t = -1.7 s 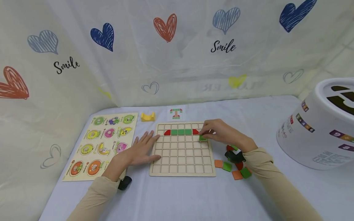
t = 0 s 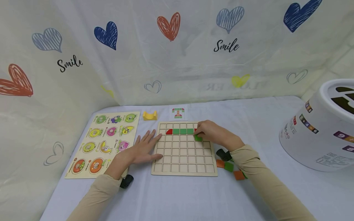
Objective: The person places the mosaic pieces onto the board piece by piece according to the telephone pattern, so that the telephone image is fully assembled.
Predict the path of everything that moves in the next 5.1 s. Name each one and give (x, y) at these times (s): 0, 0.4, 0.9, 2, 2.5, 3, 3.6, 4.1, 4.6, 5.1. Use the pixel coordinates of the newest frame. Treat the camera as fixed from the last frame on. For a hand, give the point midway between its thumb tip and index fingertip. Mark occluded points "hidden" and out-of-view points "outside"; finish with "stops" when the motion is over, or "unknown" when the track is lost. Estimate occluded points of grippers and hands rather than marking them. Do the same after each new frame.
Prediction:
green square tile: (237, 147) (237, 147) (237, 147) (239, 145) (233, 142) (187, 137) (169, 137) stops
right hand: (200, 137) (201, 137) (216, 138) (243, 149) (238, 145) (191, 138) (172, 135) stops

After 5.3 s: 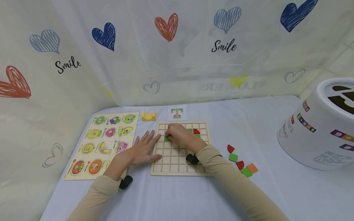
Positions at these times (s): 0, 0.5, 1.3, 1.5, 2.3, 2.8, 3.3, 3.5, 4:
orange square tile: (219, 163) (219, 163) (219, 162) (219, 162) (221, 163) (195, 145) (183, 135) stops
right hand: (171, 139) (192, 151) (220, 167) (220, 166) (223, 167) (198, 147) (187, 135) stops

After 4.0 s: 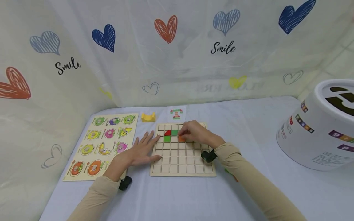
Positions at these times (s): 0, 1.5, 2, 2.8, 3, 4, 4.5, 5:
orange square tile: (237, 176) (237, 176) (239, 176) (223, 167) (207, 160) (182, 145) stops
right hand: (184, 138) (224, 168) (240, 182) (226, 172) (211, 164) (184, 144) stops

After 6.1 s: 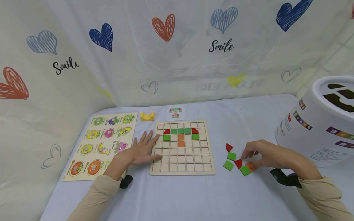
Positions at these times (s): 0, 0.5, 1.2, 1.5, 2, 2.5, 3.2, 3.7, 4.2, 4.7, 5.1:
orange square tile: (251, 166) (252, 166) (249, 165) (224, 152) (184, 149) (181, 150) stops
right hand: (250, 166) (255, 170) (249, 168) (228, 156) (188, 151) (183, 151) (183, 152) (184, 152) (188, 152) (225, 150) (234, 152)

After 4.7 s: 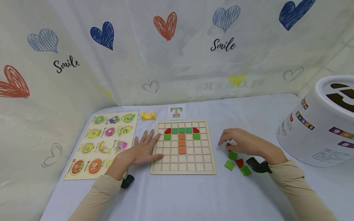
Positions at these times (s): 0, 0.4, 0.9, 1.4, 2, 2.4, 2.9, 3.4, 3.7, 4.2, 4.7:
red quarter-circle tile: (230, 147) (230, 148) (234, 148) (236, 148) (215, 144) (194, 147) (190, 151) stops
right hand: (226, 149) (235, 152) (237, 152) (239, 152) (219, 148) (197, 151) (192, 150) (192, 151) (192, 151) (193, 152) (219, 154)

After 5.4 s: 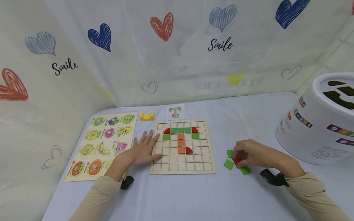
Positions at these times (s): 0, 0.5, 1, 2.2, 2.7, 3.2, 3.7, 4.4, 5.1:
red quarter-circle tile: (237, 161) (239, 161) (220, 155) (173, 150) stops
right hand: (241, 167) (240, 166) (223, 159) (178, 151) (176, 152) (176, 152) (176, 153) (193, 151) (235, 159)

